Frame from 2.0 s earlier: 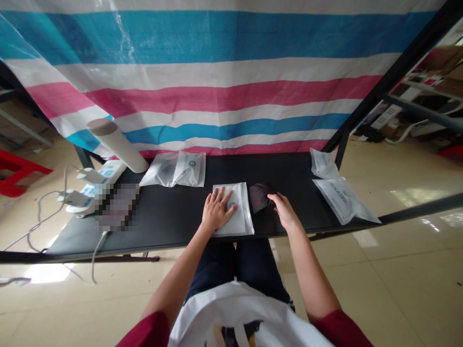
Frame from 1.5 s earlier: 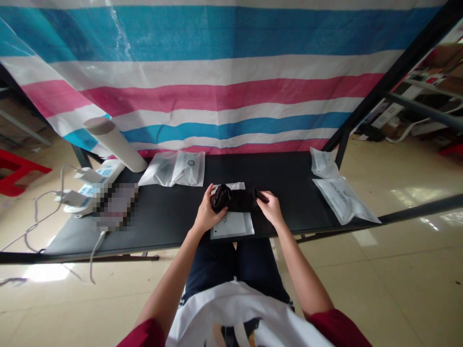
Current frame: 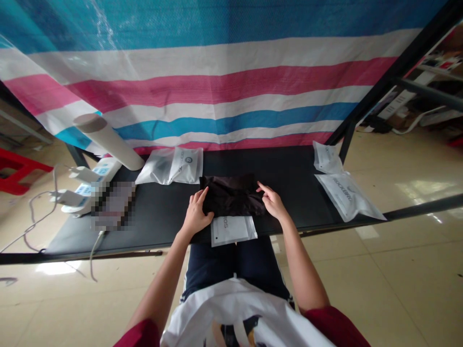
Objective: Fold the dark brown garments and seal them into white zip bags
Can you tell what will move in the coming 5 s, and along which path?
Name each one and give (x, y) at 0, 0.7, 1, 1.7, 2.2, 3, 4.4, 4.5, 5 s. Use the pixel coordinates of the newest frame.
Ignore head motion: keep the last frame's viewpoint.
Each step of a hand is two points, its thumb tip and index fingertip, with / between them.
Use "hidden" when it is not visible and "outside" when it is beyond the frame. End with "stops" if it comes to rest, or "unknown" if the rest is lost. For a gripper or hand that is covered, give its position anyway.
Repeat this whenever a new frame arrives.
dark brown garment: (233, 196) (230, 193) (229, 191) (235, 199) (220, 201) (225, 201) (220, 203) stops
left hand: (209, 212)/(209, 188) (207, 205)/(203, 192) (205, 205)/(203, 203) (220, 209)/(218, 207) (176, 221)/(174, 230) (205, 216)/(193, 197) (171, 209)/(168, 208) (174, 210)/(171, 208) (174, 212)/(172, 216)
right hand: (263, 197)/(255, 184) (256, 199)/(256, 195) (256, 199)/(256, 199) (273, 189)/(265, 191) (260, 196)/(258, 197) (250, 219)/(248, 198) (264, 203)/(261, 203) (264, 203)/(261, 203) (258, 211)/(255, 205)

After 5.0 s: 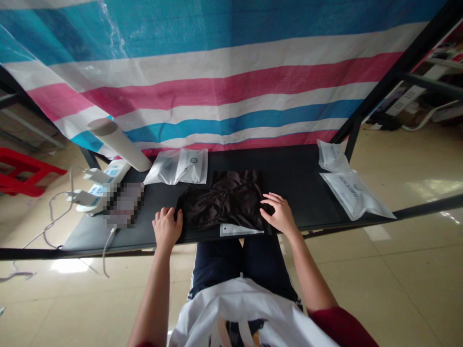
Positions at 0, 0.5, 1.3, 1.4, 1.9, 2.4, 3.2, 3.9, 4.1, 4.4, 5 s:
dark brown garment: (226, 201) (228, 203) (238, 200) (238, 203) (237, 201) (239, 196) (240, 196) (240, 203) stops
left hand: (181, 211)/(178, 215) (194, 198)/(192, 206) (220, 232)/(221, 210) (215, 242)/(219, 220) (208, 212)/(205, 219) (216, 198)/(210, 193) (216, 198)/(215, 182) (215, 200)/(215, 194) (212, 202)/(214, 201) (205, 202)/(211, 209) (217, 208)/(210, 202)
right hand: (262, 209)/(260, 204) (262, 209)/(260, 204) (262, 229)/(258, 212) (265, 242)/(258, 219) (269, 208)/(267, 213) (259, 196)/(264, 184) (262, 194)/(262, 193) (273, 199)/(269, 202) (273, 198)/(267, 202) (269, 195)/(265, 202) (265, 201)/(266, 197)

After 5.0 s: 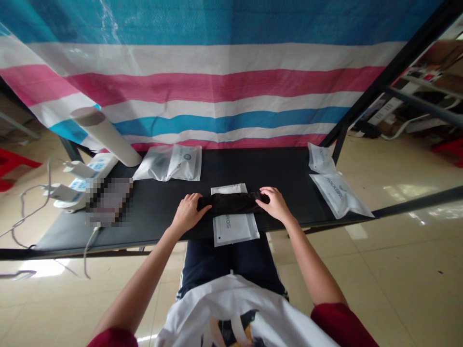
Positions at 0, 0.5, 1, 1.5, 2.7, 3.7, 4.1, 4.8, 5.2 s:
dark brown garment: (232, 203) (233, 213) (233, 218) (235, 208) (230, 198) (245, 184) (252, 196) (240, 203) (243, 200)
white zip bag: (234, 219) (234, 219) (234, 219) (234, 219) (234, 219) (227, 204) (221, 202) (222, 193) (222, 199)
left hand: (210, 206)/(203, 200) (228, 247)/(231, 230) (231, 247)/(234, 240) (234, 212)/(228, 201) (227, 212)/(221, 197) (249, 223)/(235, 221) (244, 216)/(230, 215) (227, 201)/(228, 208) (239, 209)/(238, 213)
right hand: (258, 200)/(259, 196) (245, 180)/(246, 173) (229, 189)/(226, 183) (236, 186)/(235, 182) (231, 195)/(230, 190) (243, 190)/(242, 180) (251, 197)/(249, 190) (240, 205)/(238, 200) (238, 188)/(236, 192)

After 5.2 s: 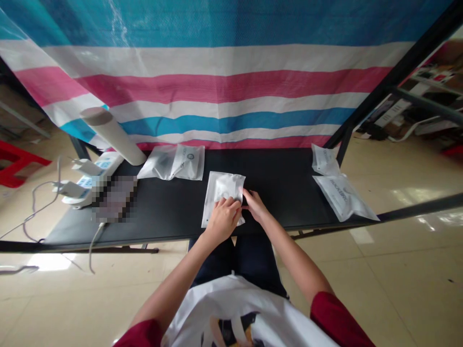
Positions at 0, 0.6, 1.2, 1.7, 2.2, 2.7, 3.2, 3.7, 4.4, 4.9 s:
white zip bag: (224, 198) (225, 200) (228, 201) (230, 201) (227, 200) (232, 219) (230, 223) (180, 164) (173, 159) (172, 159)
white zip bag: (343, 198) (343, 198) (343, 198) (343, 198) (343, 198) (343, 198) (343, 198) (343, 198) (343, 198) (330, 195)
left hand: (240, 209)/(239, 213) (245, 212)/(243, 214) (246, 211)/(246, 209) (249, 224)/(249, 221) (244, 222)/(247, 224) (243, 253)/(241, 251) (230, 227)/(218, 223) (177, 167)/(172, 164) (171, 167)/(159, 162) (177, 185)/(157, 172)
right hand: (241, 189)/(238, 193) (235, 197)/(237, 203) (235, 198)/(234, 201) (248, 219)/(255, 218) (245, 214)/(254, 215) (251, 192)/(257, 195) (249, 196)/(252, 198) (255, 194)/(257, 196) (286, 195)/(287, 196) (328, 198)/(342, 194)

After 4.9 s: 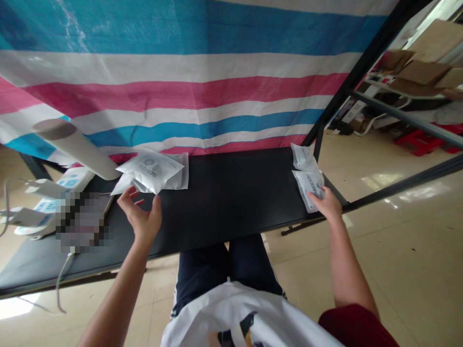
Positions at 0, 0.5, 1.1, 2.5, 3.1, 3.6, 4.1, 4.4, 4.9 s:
white zip bag: (310, 189) (225, 219) (223, 230) (218, 203) (220, 207) (221, 206) (224, 222) stops
dark brown garment: hidden hidden hidden hidden hidden (238, 197) (224, 212) (220, 207) (220, 201)
left hand: (159, 198)/(135, 186) (205, 191)/(203, 182) (222, 193)/(224, 194) (224, 201)/(218, 187) (227, 207)/(219, 189) (224, 202)/(220, 191) (213, 221)/(203, 197) (198, 199)/(198, 195) (204, 207)/(197, 196)
right hand: (309, 192)/(321, 187) (228, 229)/(235, 212) (223, 190)/(223, 193) (235, 203)/(231, 205) (227, 201)/(228, 203) (245, 188)/(244, 191) (236, 199)/(241, 187) (241, 197)/(245, 190) (245, 201)/(247, 201)

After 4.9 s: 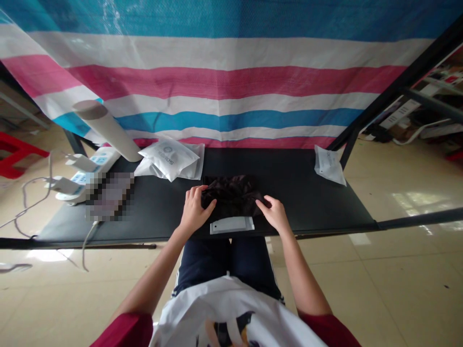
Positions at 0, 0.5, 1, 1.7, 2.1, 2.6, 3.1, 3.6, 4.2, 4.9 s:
left hand: (214, 200)/(209, 189) (212, 199)/(214, 202) (226, 209)/(223, 207) (219, 213)/(211, 190) (217, 212)/(210, 191) (182, 196)/(178, 193) (171, 196)/(169, 192) (177, 201)/(169, 189) unknown
right hand: (256, 201)/(258, 201) (281, 191)/(266, 191) (247, 199)/(246, 191) (240, 212)/(246, 189) (245, 206)/(247, 189) (273, 198)/(272, 191) (308, 196)/(315, 188) (346, 198)/(359, 198) (353, 198)/(363, 208) (343, 204)/(347, 200)

